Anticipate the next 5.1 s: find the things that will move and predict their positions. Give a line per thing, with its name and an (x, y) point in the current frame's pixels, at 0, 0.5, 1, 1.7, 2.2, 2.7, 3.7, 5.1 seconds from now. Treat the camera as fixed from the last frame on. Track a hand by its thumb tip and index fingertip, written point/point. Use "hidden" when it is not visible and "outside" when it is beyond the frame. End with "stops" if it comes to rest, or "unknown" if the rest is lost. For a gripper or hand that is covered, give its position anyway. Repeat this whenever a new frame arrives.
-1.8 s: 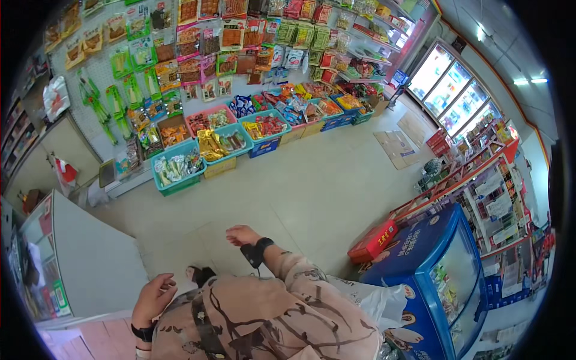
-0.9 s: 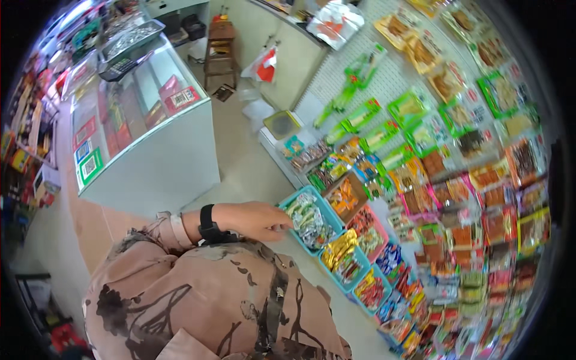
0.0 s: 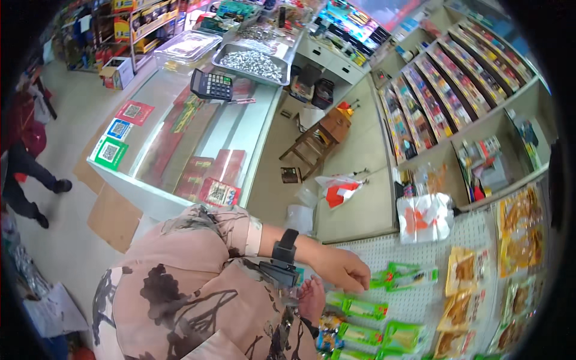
left hand: (358, 292)/(361, 291) (378, 187)/(378, 188) (343, 112)/(342, 113) (318, 77)/(312, 75) (302, 73)/(297, 69) (288, 69)/(283, 64) (274, 59)/(268, 58) (270, 64)/(269, 63)
right hand: (315, 283)/(314, 278) (357, 222)/(355, 219) (342, 136)/(337, 134) (334, 89)/(329, 88) (310, 63)/(305, 63) (283, 44)/(279, 44) (261, 50)/(257, 49) (267, 53)/(263, 53)

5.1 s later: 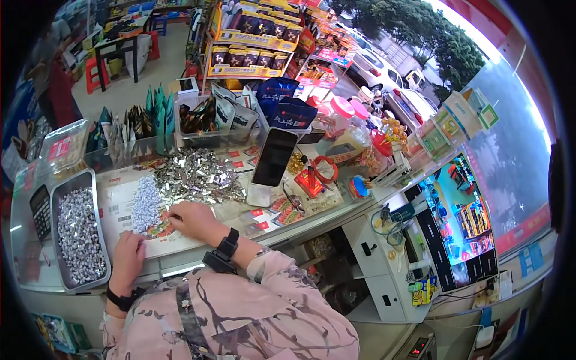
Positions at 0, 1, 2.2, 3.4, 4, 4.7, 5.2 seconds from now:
small silver metal clip: (168, 216) (160, 222) (166, 234) hidden hidden hidden hidden
small silver metal clip: hidden hidden hidden (190, 217) (181, 214) (172, 220) (173, 219)
left hand: (142, 246)/(141, 243) (148, 218)/(152, 217) (164, 237)/(164, 233) (168, 232)/(166, 227) (165, 218)/(163, 219) stops
right hand: (173, 221)/(173, 216) (165, 225)/(163, 223) (168, 240)/(167, 235) (192, 219)/(195, 214) (188, 213)/(188, 210) (180, 221)/(178, 219) (178, 223)/(178, 222)

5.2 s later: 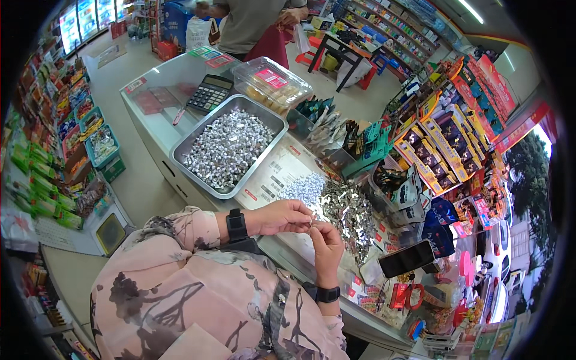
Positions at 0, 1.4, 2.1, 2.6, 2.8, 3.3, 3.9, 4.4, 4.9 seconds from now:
left hand: (309, 216)/(309, 218) (305, 211)/(307, 212) (295, 215)/(292, 211) (293, 218)/(291, 213) (294, 216)/(291, 211) (316, 212)/(316, 217) (319, 214)/(318, 215) (316, 224)/(313, 218) (308, 221)/(305, 219)
right hand: (312, 230)/(314, 229) (314, 225)/(315, 220) (319, 227)/(323, 226) (320, 225)/(322, 224) (324, 225)/(324, 224) (319, 226)/(318, 221) (321, 224)/(321, 220) (315, 226)/(314, 221) (302, 225)/(302, 220)

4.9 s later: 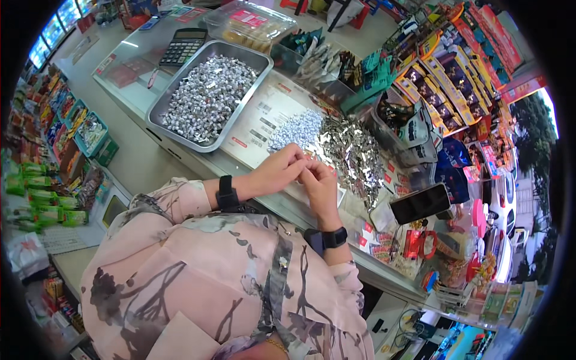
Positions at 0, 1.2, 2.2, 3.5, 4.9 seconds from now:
small silver metal clip: hidden (313, 157) (312, 166) (308, 174) hidden
right hand: (301, 169)/(300, 164) (317, 163)/(319, 161) (317, 173)/(315, 168) (303, 178)/(303, 176) (332, 174)/(335, 175)

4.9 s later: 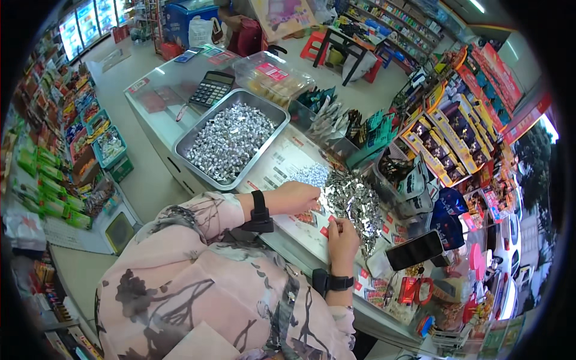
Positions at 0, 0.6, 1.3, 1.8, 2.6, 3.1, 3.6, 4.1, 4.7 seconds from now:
small silver metal clip: (335, 220) (337, 217) (325, 220) (328, 215) (318, 213) hidden hidden hidden hidden
left hand: (314, 204)/(310, 201) (318, 209)/(320, 211) (323, 212)/(323, 215) (325, 208)/(325, 211) (320, 207)/(320, 212) (301, 184)/(305, 189) (301, 205)/(298, 202) (309, 201)/(308, 199) (322, 208)/(321, 211)
right hand: (334, 223)/(337, 224) (340, 223)/(338, 221) (329, 225)/(328, 223) (331, 220)/(329, 219) (318, 220)/(319, 217) (332, 223)/(333, 219) (324, 215)/(328, 211) (322, 213)/(324, 211) (323, 221)/(323, 218)

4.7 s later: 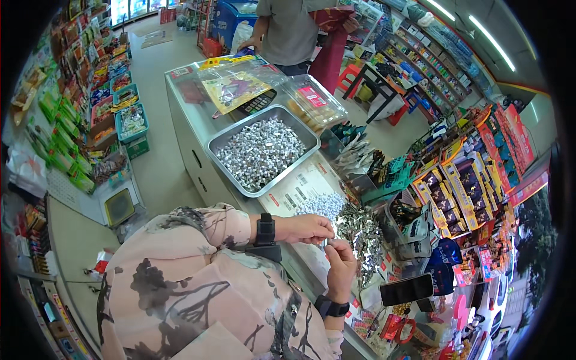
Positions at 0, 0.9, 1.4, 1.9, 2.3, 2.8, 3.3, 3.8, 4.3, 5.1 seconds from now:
left hand: (332, 234)/(330, 237) (329, 237)/(328, 238) (323, 237)/(323, 236) (321, 231)/(321, 232) (330, 226)/(329, 227) (325, 231)/(326, 231) (324, 233)/(327, 234) (327, 228)/(328, 231) (296, 152)/(302, 154) (244, 117)/(245, 103)
right hand: (331, 247)/(331, 243) (328, 245)/(331, 241) (321, 246)/(324, 241) (320, 241)/(320, 236) (327, 240)/(328, 234) (323, 240)/(325, 235) (321, 243)/(322, 239) (323, 236)/(323, 235) (306, 224)/(307, 217) (304, 229)/(304, 227)

